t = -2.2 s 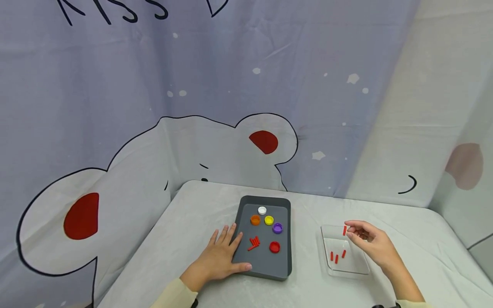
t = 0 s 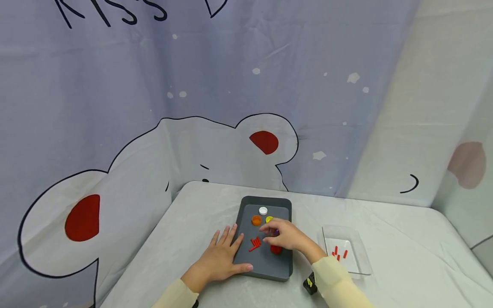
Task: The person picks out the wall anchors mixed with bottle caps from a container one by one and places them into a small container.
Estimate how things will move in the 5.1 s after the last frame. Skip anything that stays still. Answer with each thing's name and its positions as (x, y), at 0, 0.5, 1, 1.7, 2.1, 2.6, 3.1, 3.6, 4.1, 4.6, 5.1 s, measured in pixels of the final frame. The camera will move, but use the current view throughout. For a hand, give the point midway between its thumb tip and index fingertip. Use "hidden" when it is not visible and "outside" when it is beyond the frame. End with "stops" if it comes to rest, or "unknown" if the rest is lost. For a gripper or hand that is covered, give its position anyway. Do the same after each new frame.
red wall anchor: (259, 240) (259, 240) (259, 240) (259, 241) (259, 241) (260, 235) (280, 227) (313, 226) (343, 227) (355, 231) (353, 269)
right hand: (259, 234) (257, 239) (256, 240) (255, 240) (256, 240) (257, 235) (277, 227) (310, 225) (340, 226) (352, 231) (345, 225)

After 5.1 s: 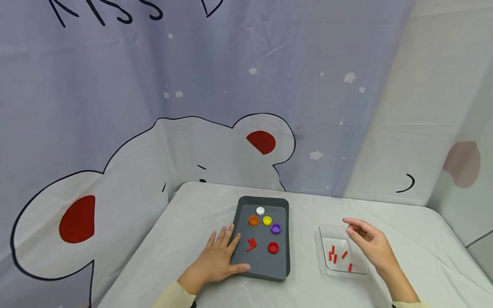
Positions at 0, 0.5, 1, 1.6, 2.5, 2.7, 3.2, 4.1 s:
right hand: (341, 225) (303, 222) (279, 224) (257, 234) (250, 240) (251, 241) (251, 242) (253, 238)

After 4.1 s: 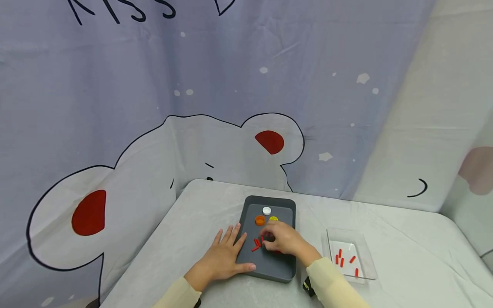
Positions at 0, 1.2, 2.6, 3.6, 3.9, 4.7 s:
red wall anchor: (262, 239) (329, 233) hidden (334, 243) stops
right hand: (260, 238) (325, 232) (310, 230) (264, 236) (260, 238) (255, 242)

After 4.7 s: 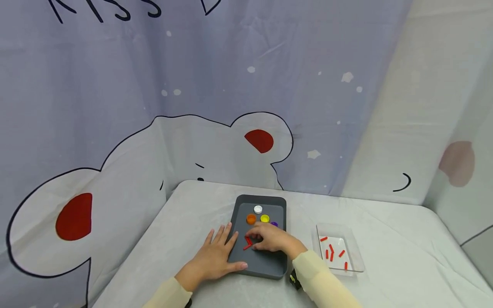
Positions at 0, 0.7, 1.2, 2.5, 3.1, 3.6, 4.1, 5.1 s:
red wall anchor: (250, 240) (250, 240) (251, 240) (264, 228) (301, 225) (331, 226) (343, 229) (340, 237)
right hand: (246, 241) (246, 241) (247, 240) (262, 228) (298, 225) (328, 227) (340, 229) (299, 228)

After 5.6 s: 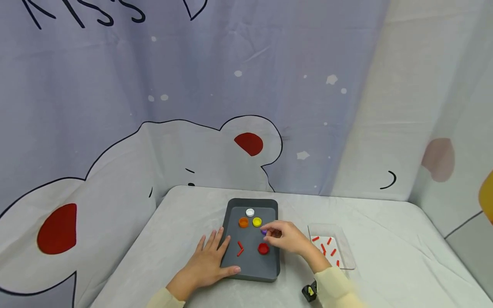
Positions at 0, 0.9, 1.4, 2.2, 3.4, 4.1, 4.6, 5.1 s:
right hand: (260, 235) (238, 243) (237, 243) (237, 243) (239, 245) (240, 244) (236, 244) (236, 247)

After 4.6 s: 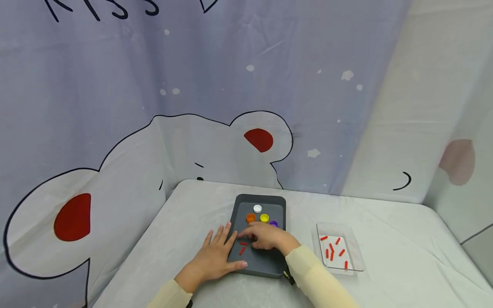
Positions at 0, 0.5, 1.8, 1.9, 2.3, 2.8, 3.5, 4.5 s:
red wall anchor: (243, 244) (244, 244) (249, 244) (250, 244) (250, 238) (276, 237) (318, 234) (338, 240)
right hand: (243, 240) (243, 243) (247, 245) (248, 246) (248, 239) (274, 236) (314, 234) (335, 239)

